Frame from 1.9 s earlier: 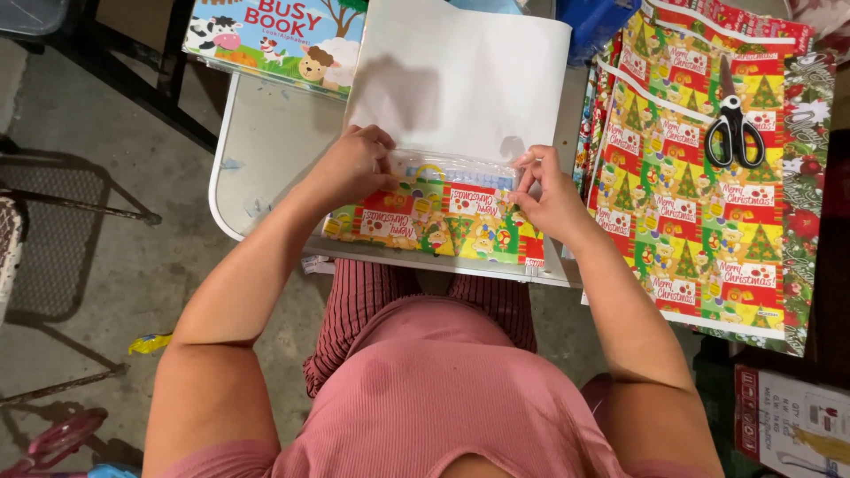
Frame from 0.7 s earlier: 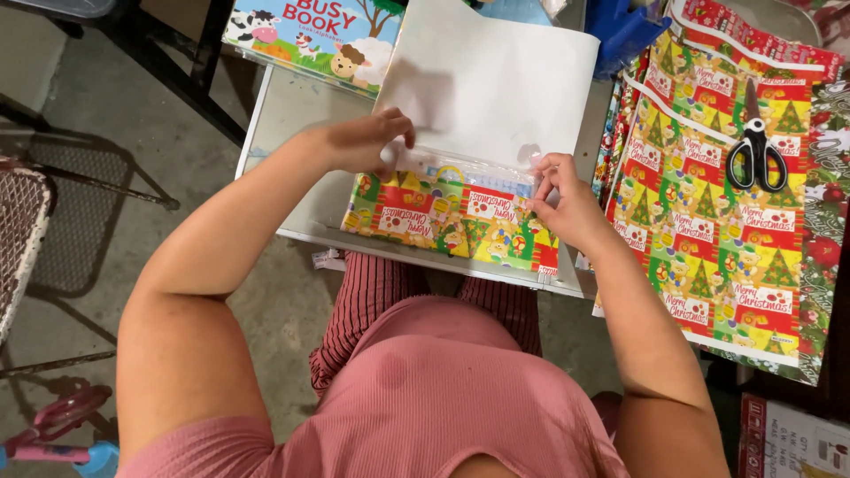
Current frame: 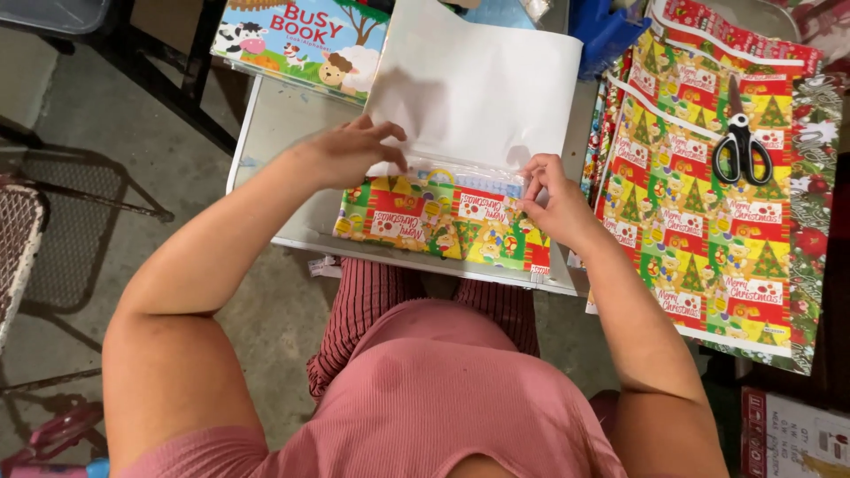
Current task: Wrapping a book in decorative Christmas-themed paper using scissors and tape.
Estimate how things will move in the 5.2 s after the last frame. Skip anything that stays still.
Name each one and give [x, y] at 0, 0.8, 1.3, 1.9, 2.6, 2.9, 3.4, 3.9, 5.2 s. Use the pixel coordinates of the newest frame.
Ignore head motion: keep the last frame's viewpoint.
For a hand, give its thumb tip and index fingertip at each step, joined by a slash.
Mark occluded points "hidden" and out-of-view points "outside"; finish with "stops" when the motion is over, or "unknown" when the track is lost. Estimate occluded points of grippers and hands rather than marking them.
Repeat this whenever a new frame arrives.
Christmas wrapping paper sheet: [461, 153] [462, 150] [457, 149] [457, 148] [459, 150] [458, 150] [458, 151] [459, 149] [452, 190]
book in clear plastic sleeve: [460, 174] [475, 179] [462, 173] [438, 169] [432, 167] [431, 167] [432, 169] [449, 172] [467, 212]
left hand: [353, 163]/[403, 178] [446, 195]/[429, 185] [455, 216]/[461, 206] [456, 226]/[462, 200] [457, 227]/[464, 198] [457, 226]/[466, 196] [457, 226]/[465, 198] [457, 228]/[466, 199] [435, 275]/[479, 242]
right hand: [515, 207]/[526, 171] [517, 206]/[527, 171] [515, 207]/[525, 174] [477, 184]/[482, 192] [464, 186]/[472, 190] [462, 187]/[473, 190] [460, 188]/[478, 194] [483, 198]/[525, 205] [496, 96]/[501, 63]

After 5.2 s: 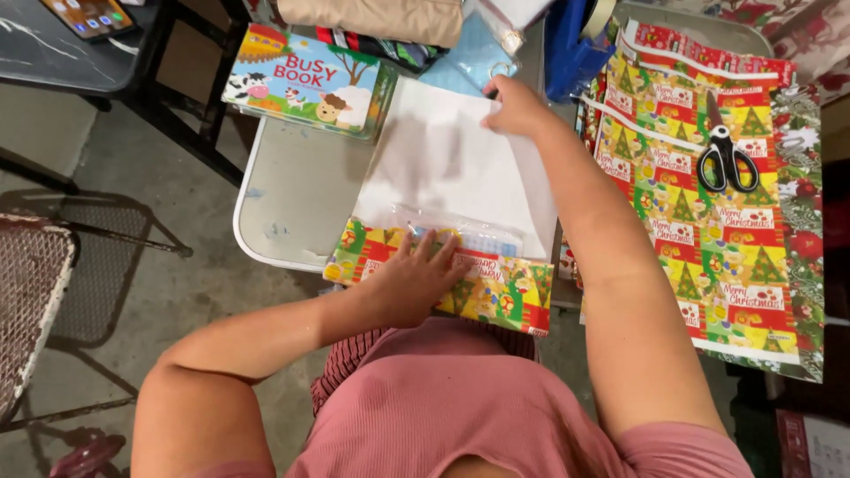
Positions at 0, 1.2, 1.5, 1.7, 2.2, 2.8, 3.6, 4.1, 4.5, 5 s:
Christmas wrapping paper sheet: [445, 212] [469, 165] [475, 163] [470, 166] [471, 141] [476, 203] [458, 260] [442, 240] [445, 233] [449, 235]
left hand: [430, 294]/[472, 260] [460, 159]/[453, 146] [437, 133]/[447, 96] [423, 129]/[413, 114] [387, 69]/[374, 68] [502, 235]/[475, 195] [475, 211]/[477, 182] [427, 261]/[437, 193] [356, 188]/[358, 165] [421, 237]/[432, 214]
right hand: [482, 124]/[486, 95] [485, 106]/[496, 103] [488, 115]/[503, 113] [486, 124]/[501, 123] [562, 120]/[580, 108] [557, 221]/[556, 208] [426, 357]/[423, 336] [471, 357]/[454, 352] [478, 283]/[456, 194] [470, 284]/[458, 196]

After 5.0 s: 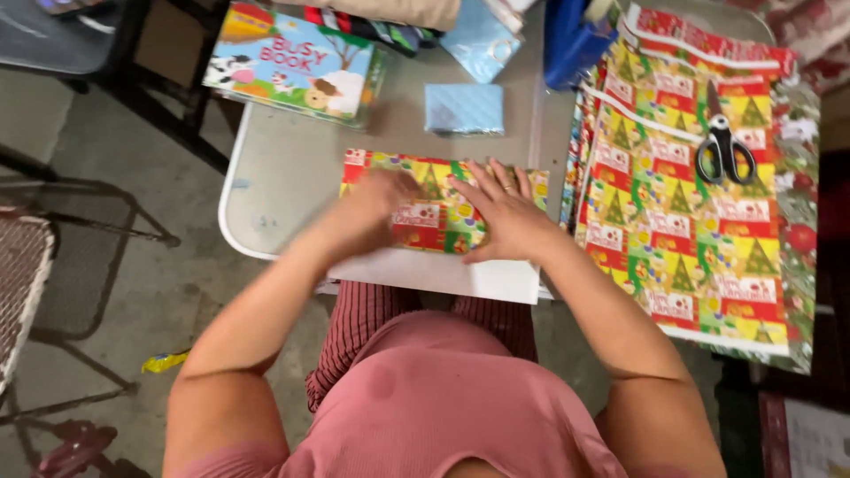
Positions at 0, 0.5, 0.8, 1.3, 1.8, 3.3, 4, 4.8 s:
Christmas wrapping paper sheet: [441, 222] [445, 209] [449, 211] [449, 209] [451, 198] [446, 193] [445, 191] [449, 198]
left hand: [412, 224]/[423, 200] [438, 241]/[447, 240] [434, 240]/[439, 242] [439, 241]/[436, 245] [415, 227]/[397, 217] [390, 204]/[374, 189] [382, 198]/[370, 187] [442, 236]/[450, 211]
right hand: [463, 272]/[450, 182] [450, 291]/[451, 283] [453, 290]/[452, 285] [451, 274]/[461, 282] [473, 233]/[481, 228] [488, 215]/[496, 217] [487, 210]/[495, 208] [458, 275]/[467, 281]

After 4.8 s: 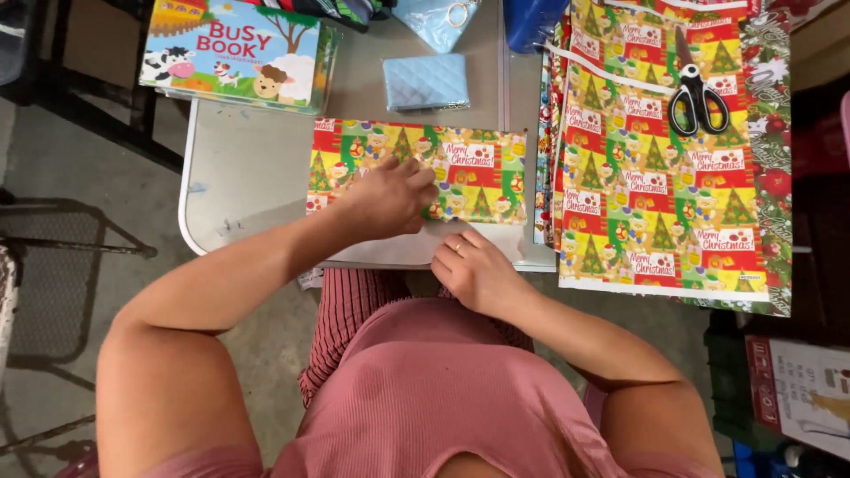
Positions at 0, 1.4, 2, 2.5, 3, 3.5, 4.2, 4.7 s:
left hand: [417, 222]/[422, 195] [402, 207]/[387, 191] [383, 197]/[377, 188] [420, 229]/[422, 220] [426, 226]/[427, 210] [427, 228]/[426, 209] [421, 226]/[425, 209] [422, 230]/[421, 219]
right hand: [435, 262]/[445, 266] [454, 198]/[459, 196] [442, 196]/[454, 184] [456, 183]/[452, 156] outside [546, 39]/[543, 49] [586, 5]/[583, 9] [543, 67]/[536, 80]

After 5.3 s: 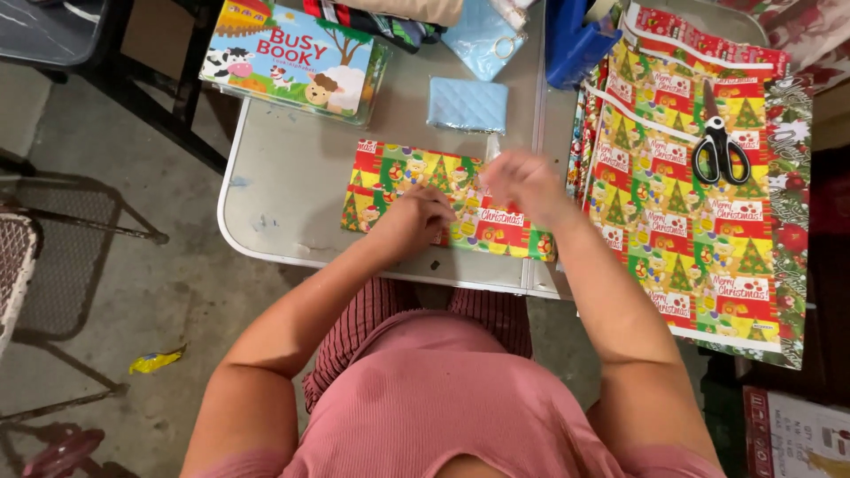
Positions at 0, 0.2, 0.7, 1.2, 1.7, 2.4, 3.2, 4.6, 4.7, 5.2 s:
piece of clear tape: [493, 149] [455, 208] [456, 199] [452, 198] [453, 199] [451, 200] hidden hidden hidden hidden
left hand: [443, 223]/[452, 222] [446, 225]/[455, 216] [445, 198]/[425, 212] [443, 201]/[426, 209] [443, 201]/[427, 210] [447, 204]/[431, 209] [452, 264]/[440, 195] stops
right hand: [494, 181]/[484, 175] [459, 214]/[468, 222] [472, 205]/[488, 211] [461, 201]/[482, 206] [460, 203]/[484, 208] [455, 228]/[449, 207] [473, 244]/[474, 217] [557, 84]/[550, 91] stops

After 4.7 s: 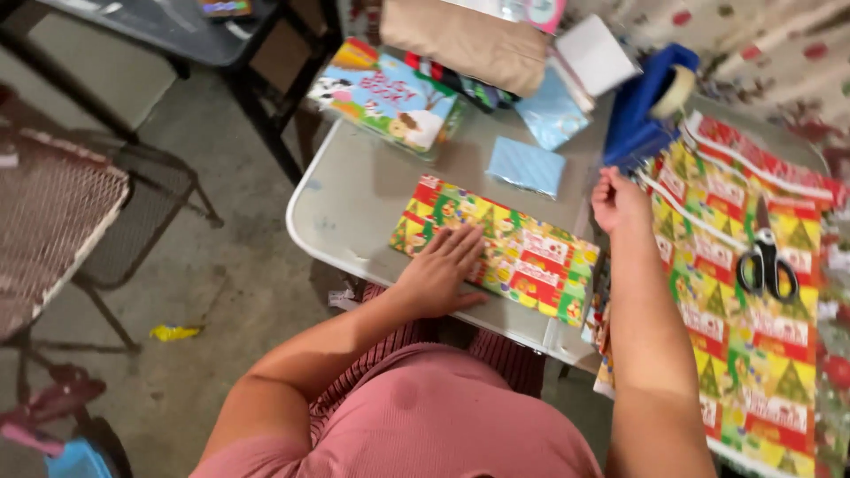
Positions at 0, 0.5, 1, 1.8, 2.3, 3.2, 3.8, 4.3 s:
piece of clear tape: hidden [610, 163] [591, 197] [552, 265] [456, 226] [449, 224] [444, 229] [445, 231]
left hand: [487, 305]/[484, 241] [484, 301]/[484, 241] [496, 298]/[486, 233] [535, 257]/[539, 253] [434, 219]/[445, 195] [430, 222]/[437, 201] [433, 224]/[432, 199] [435, 230]/[431, 194]
right hand: [612, 164]/[602, 169] [608, 166]/[600, 169] [582, 215]/[576, 224] [568, 276]/[576, 290] [473, 233]/[479, 239] [470, 236]/[463, 222] [453, 237]/[463, 230] [454, 238]/[466, 231]

